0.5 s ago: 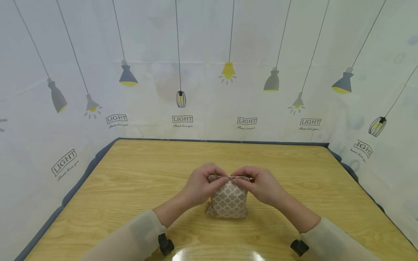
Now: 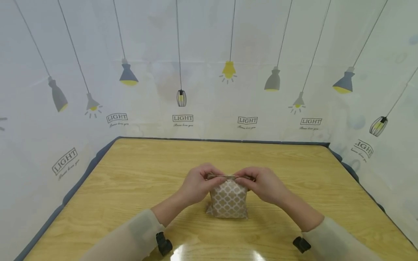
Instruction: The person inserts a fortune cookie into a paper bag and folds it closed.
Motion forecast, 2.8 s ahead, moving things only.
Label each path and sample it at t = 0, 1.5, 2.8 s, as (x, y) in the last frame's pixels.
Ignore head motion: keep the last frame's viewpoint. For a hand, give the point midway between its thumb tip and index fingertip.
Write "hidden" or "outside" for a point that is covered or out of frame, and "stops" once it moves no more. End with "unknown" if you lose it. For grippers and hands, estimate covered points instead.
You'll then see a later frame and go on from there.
brown paper bag with white lattice pattern: (229, 198) (230, 193) (230, 187)
left hand: (225, 176) (217, 171) (217, 165)
right hand: (234, 177) (244, 173) (242, 167)

